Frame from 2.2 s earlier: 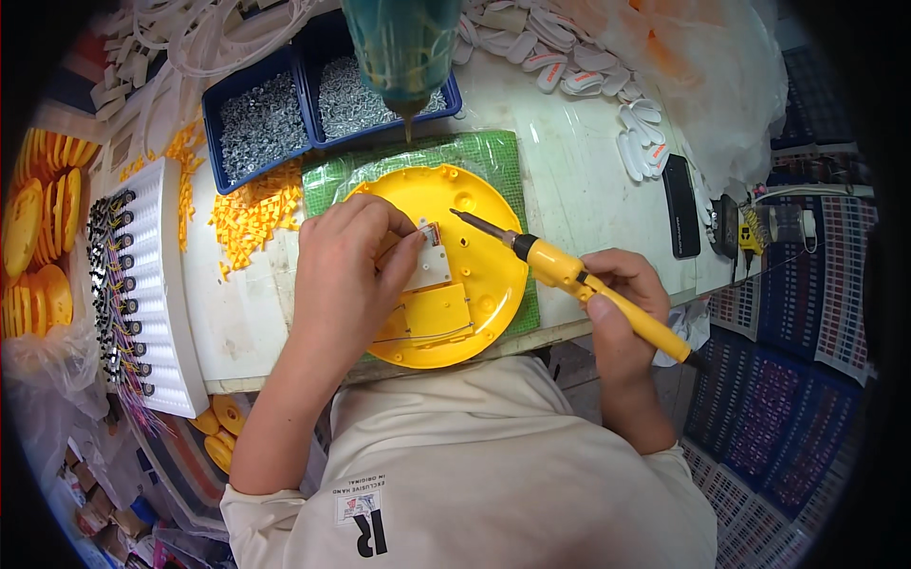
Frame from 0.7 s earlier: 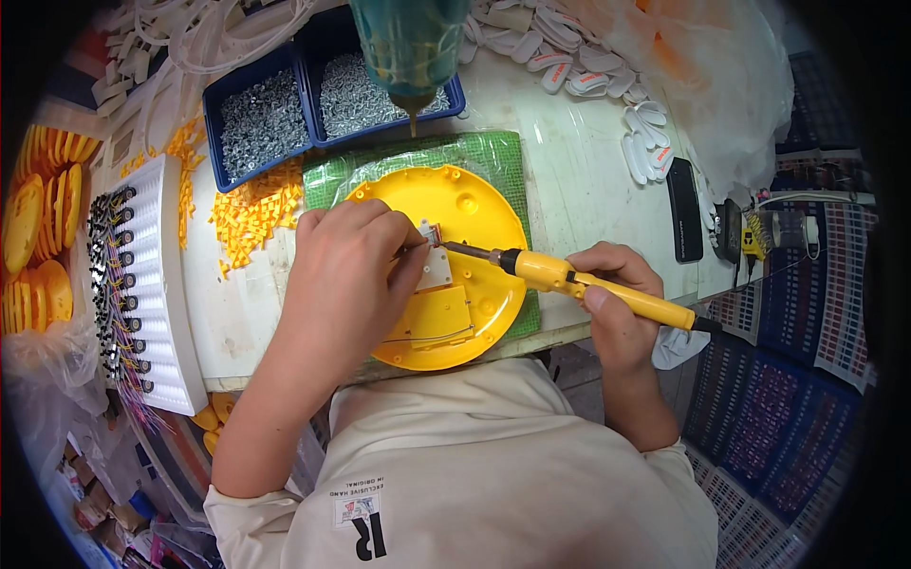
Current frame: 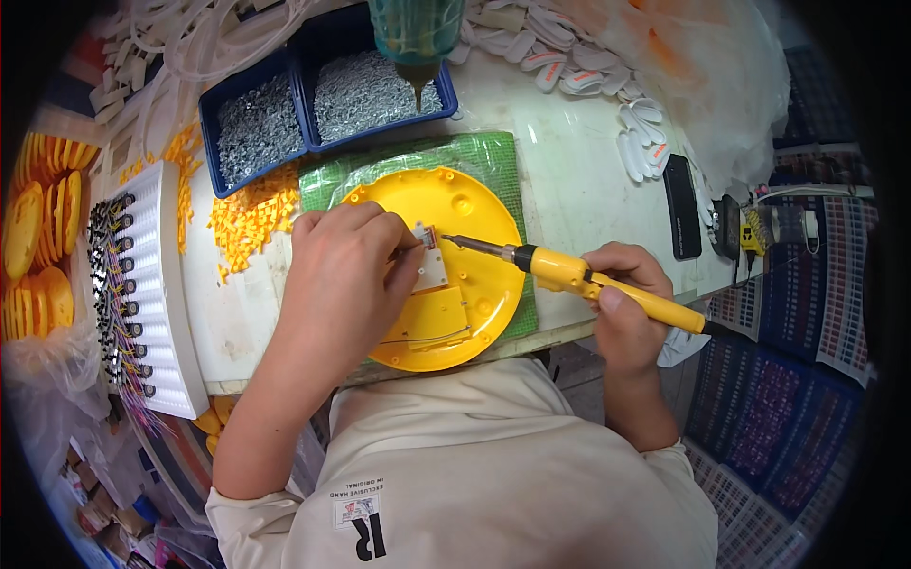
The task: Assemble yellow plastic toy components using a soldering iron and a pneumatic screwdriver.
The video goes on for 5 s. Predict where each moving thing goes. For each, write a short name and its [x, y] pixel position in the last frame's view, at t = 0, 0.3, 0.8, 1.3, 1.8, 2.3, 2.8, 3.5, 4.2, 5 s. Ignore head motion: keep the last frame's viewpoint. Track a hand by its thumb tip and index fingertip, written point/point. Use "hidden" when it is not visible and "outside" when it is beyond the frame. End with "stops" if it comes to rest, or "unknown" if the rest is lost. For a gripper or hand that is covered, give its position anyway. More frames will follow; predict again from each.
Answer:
yellow soldering iron: [581, 279] [735, 278] [776, 290] [773, 269] stops
small yellow switch cap: hidden hidden hidden hidden hidden [316, 280] [343, 291] [336, 301] hidden hidden
left hand: [411, 257]/[398, 255] [395, 259]/[385, 257] [387, 254]/[377, 255] [342, 235]/[338, 224] [278, 253]/[272, 241] [300, 280]/[303, 275] [337, 297]/[340, 292] [325, 299]/[318, 275] [331, 302]/[347, 260] [381, 315]/[358, 257]
right hand: [606, 295]/[588, 261] [736, 301]/[733, 269] [776, 300]/[777, 290] [664, 261]/[661, 250] [359, 351]/[333, 336] [362, 309]/[333, 277] [366, 307]/[334, 275] [368, 306]/[345, 275] [453, 273]/[438, 218] [561, 47]/[557, 36]

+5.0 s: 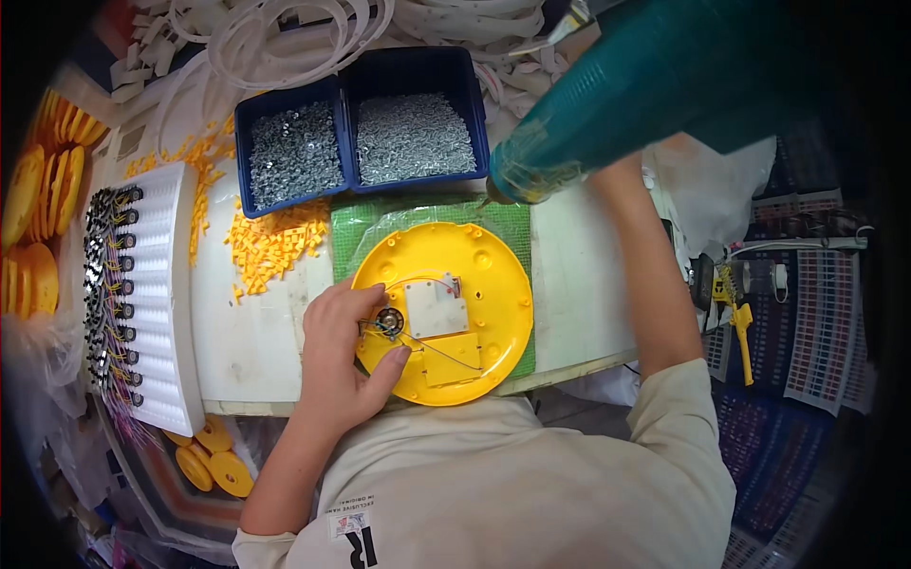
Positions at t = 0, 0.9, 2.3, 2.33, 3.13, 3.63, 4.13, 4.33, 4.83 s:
round yellow toy base with battery compartment: [441, 313] [435, 315] [443, 315] [445, 313] [451, 315] [465, 302] stops
round yellow cover with center hole: hidden hidden hidden hidden [658, 98] [723, 139] [421, 408] [373, 404] [407, 401]
left hand: [394, 352]/[379, 296] [398, 347]/[380, 297] [384, 350]/[372, 307] [384, 350]/[372, 307] [377, 345]/[368, 304] [365, 352]/[335, 301] [305, 364]/[354, 295] [269, 365]/[314, 316] [314, 413]/[356, 352]
right hand: [573, 115]/[571, 105] [457, 224]/[453, 212] [627, 110]/[620, 92] [630, 110]/[626, 91] [656, 97]/[668, 99] [798, 231]/[795, 222] [631, 436]/[612, 426] [559, 88]/[553, 70] [386, 12]/outside

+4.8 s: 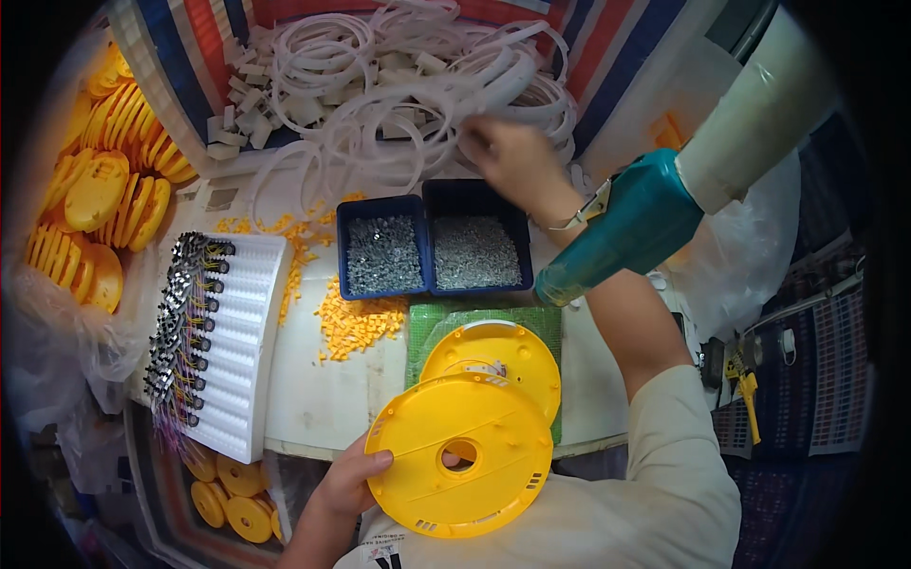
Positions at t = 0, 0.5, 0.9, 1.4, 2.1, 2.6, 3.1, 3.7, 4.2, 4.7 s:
round yellow toy base with battery compartment: [495, 367] [495, 367] [495, 367] [495, 367] [495, 367] [495, 367] [495, 367] [468, 392] [476, 399] [486, 398]
round yellow cover with center hole: [458, 455] [456, 435] [453, 418] [474, 425] [480, 418] [463, 370] [487, 425] [530, 393] [494, 393] [498, 395]
white plastic rim ring: [406, 135] [601, 65] [680, 316] [490, 430] [481, 421] [464, 364] [492, 418] hidden hidden hidden
left hand: [385, 453]/[419, 416] [369, 415]/[404, 384] [349, 384]/[402, 365] [367, 375]/[426, 367] [412, 406]/[411, 376] [350, 356]/[375, 341] [392, 380]/[412, 370] [416, 391]/[415, 362] [417, 397]/[422, 366] [449, 391]/[441, 359]
right hand: [462, 147]/[463, 132] [684, 104]/[695, 98] [726, 277]/[725, 266] [544, 368]/[546, 352] [553, 395]/[541, 391] [511, 437]/[499, 404] [569, 395]/[544, 371] [544, 418]/[546, 384] [506, 415]/[502, 383] [512, 415]/[506, 385]

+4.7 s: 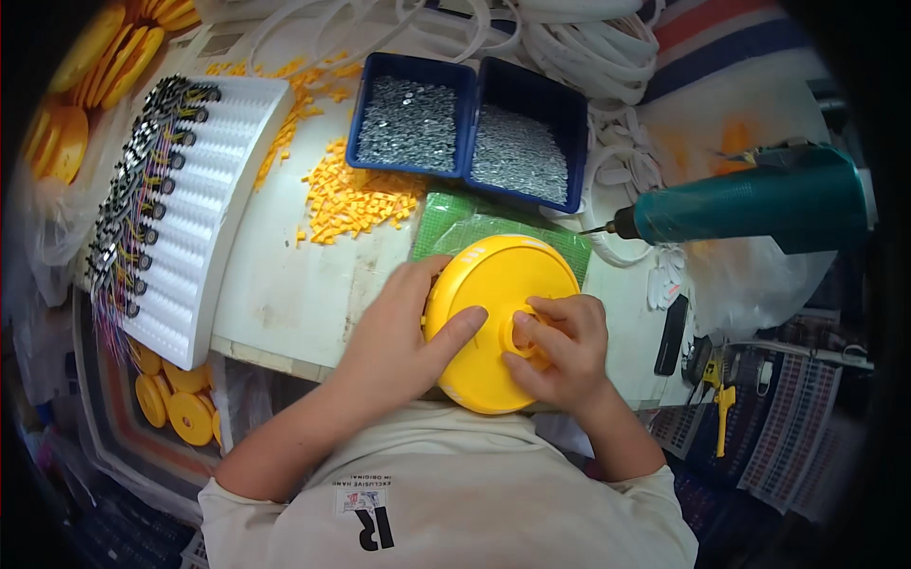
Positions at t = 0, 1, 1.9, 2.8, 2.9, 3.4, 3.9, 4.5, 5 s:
round yellow toy base with battery compartment: [498, 327] [498, 294] stops
left hand: [456, 309]/[450, 267] [422, 351]/[452, 337] [497, 160]/[500, 149] [443, 328]/[458, 320] [444, 328]/[458, 320] [447, 327]/[460, 314] [488, 152]/[491, 140] [496, 153]/[493, 144] [478, 195]/[477, 186]
right hand: [516, 352]/[522, 317] [562, 296]/[562, 284] [572, 249]/[577, 240] [558, 299]/[556, 285] [570, 284]/[566, 269] [531, 163]/[534, 150] [548, 172]/[544, 160] [558, 237]/[550, 226] [569, 204]/[563, 191]

